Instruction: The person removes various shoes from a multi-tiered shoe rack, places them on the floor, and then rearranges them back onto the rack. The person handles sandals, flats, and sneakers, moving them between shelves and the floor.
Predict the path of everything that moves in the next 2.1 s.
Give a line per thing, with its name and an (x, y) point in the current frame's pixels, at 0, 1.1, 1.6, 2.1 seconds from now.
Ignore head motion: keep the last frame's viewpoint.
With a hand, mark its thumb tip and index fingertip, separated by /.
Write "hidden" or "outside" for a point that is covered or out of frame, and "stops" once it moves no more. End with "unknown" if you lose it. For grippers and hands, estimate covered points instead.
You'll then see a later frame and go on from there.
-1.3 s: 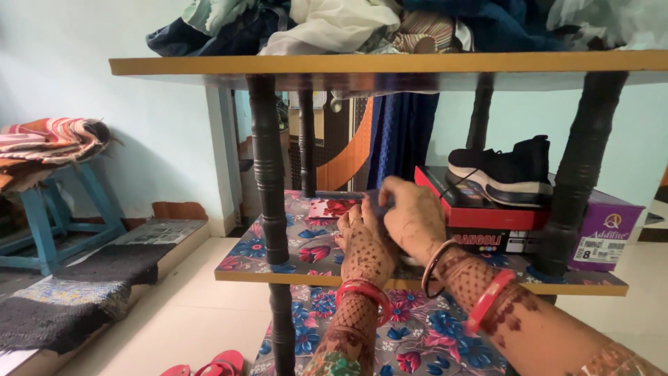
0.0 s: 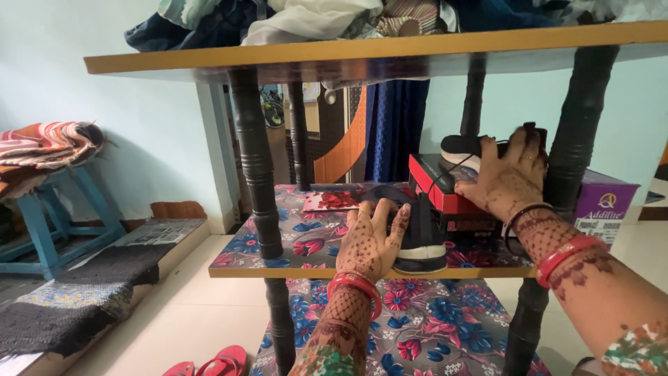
black sneaker with white sole: (491, 162) (476, 161) (475, 160) (474, 167)
right hand: (457, 190)/(489, 137) (457, 191)/(489, 139) (454, 190)/(499, 155) (454, 196)/(494, 170)

